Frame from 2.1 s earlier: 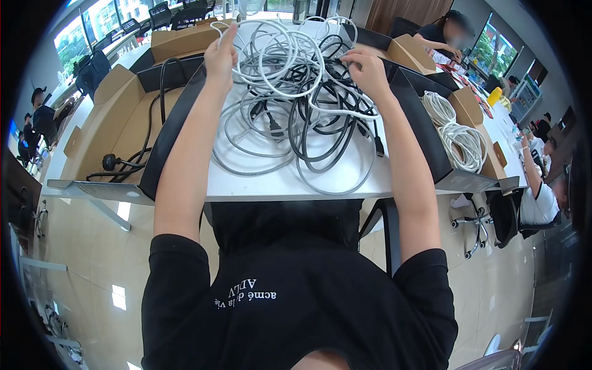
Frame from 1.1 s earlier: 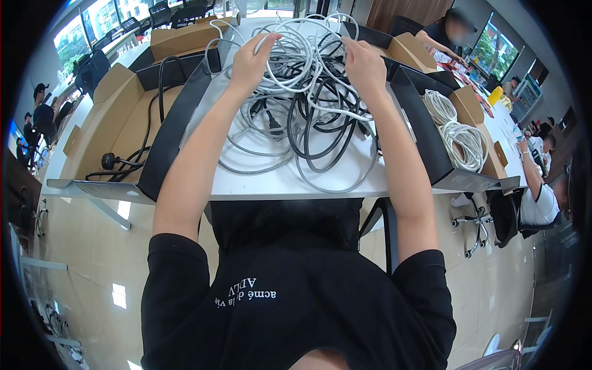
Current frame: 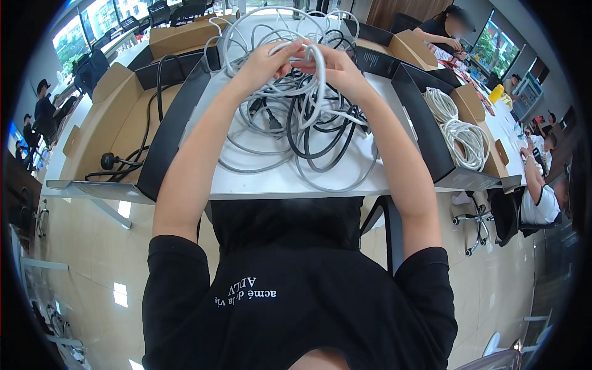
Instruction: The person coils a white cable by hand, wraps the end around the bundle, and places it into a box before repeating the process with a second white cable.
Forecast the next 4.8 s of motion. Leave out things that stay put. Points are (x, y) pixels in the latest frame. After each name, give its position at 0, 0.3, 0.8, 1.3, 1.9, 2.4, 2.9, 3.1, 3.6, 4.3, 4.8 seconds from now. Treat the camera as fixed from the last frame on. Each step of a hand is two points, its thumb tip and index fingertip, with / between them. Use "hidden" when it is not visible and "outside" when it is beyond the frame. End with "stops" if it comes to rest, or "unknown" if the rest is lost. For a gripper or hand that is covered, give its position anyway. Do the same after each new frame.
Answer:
white cable: (303, 70) (310, 73) (293, 56) (294, 60) (299, 57) (306, 61) (302, 55) (306, 54) (321, 53) (291, 38) (297, 49)
left hand: (300, 43)/(301, 58) (293, 40)/(294, 56) (235, 34)/(242, 43) (265, 39)/(261, 27) (256, 20)/(255, 22) (289, 25)/(303, 40) (284, 30)/(296, 30) (283, 29)/(296, 34) (318, 55)/(313, 52) (247, 14)/(253, 32) (264, 18)/(279, 35)
right hand: (312, 68)/(299, 42) (310, 50)/(305, 39) (386, 32)/(364, 37) (368, 33)/(360, 32) (363, 34)/(358, 32) (335, 39)/(330, 42) (331, 40)/(334, 53) (337, 36)/(337, 50) (349, 42)/(346, 57) (314, 57)/(313, 46) (296, 68)/(305, 63)

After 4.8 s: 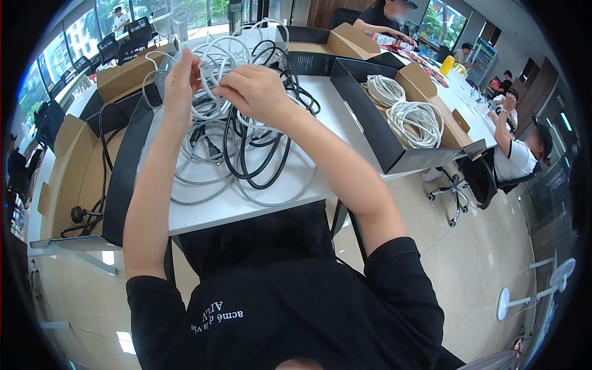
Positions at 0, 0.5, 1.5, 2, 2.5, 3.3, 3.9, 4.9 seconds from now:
white cable: (216, 74) (219, 68) (214, 67) (202, 71) (214, 82) (220, 95) (224, 90) (244, 76)
left hand: (181, 52)/(199, 63) (204, 57)/(217, 72) (168, 45)/(185, 71) (160, 47)/(168, 73) (183, 47)/(180, 78) (203, 55)/(208, 96) (227, 67)/(222, 91) (250, 86)/(238, 82)
right hand: (217, 94)/(226, 87) (214, 96)/(221, 91) (222, 84)/(205, 84) (245, 68)/(225, 46) (257, 68)/(251, 62) (225, 84)/(219, 51) (239, 69)/(248, 69) (239, 57)/(254, 67)

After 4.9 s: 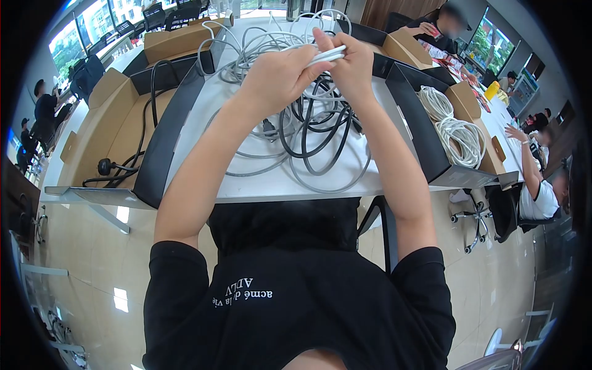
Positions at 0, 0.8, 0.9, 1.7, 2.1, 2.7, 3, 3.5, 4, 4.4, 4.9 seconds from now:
white cable: (319, 59) (333, 78) (332, 70) (320, 53) (342, 90) (320, 49) (311, 52) (317, 51) (307, 53) (306, 58) (305, 60)
left hand: (328, 70)/(313, 64) (326, 82)/(317, 76) (320, 77)/(311, 72) (316, 64)/(311, 79) (335, 108)/(326, 95) (308, 49)/(309, 71) (293, 33)/(296, 66) (302, 39)/(306, 52) (289, 33)/(299, 61) (293, 26)/(290, 49) (293, 33)/(278, 56)
right hand: (316, 40)/(327, 54) (335, 32)/(336, 60) (328, 32)/(321, 56) (318, 40)/(304, 58) (309, 41)/(310, 63) (305, 46)/(295, 52) (338, 24)/(325, 26) (364, 25)/(340, 31) (347, 33)/(328, 30) (339, 21)/(310, 42) (342, 24)/(319, 40)

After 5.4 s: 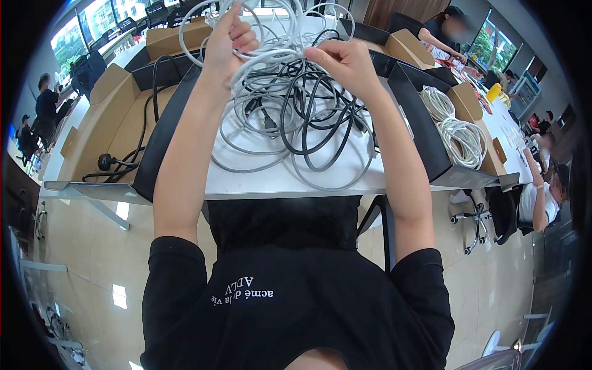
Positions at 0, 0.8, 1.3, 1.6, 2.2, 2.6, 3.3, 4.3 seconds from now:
white cable: (264, 32) (277, 74) (291, 93) (292, 95) (287, 98) (310, 86) (367, 43) (335, 51)
left hand: (236, 5)/(226, 30) (296, 58)/(288, 69) (309, 64)/(294, 89) (309, 61)/(302, 92) (282, 31)/(303, 74) (294, 61)/(299, 56) (240, 53)/(223, 51) (317, 69)/(312, 50)
right hand: (304, 55)/(322, 63) (301, 57)/(323, 56) (301, 49)/(302, 48) (297, 49)/(298, 56) (296, 82)/(298, 67) (319, 61)/(324, 58) (397, 33)/(391, 37) (364, 34)/(366, 40)

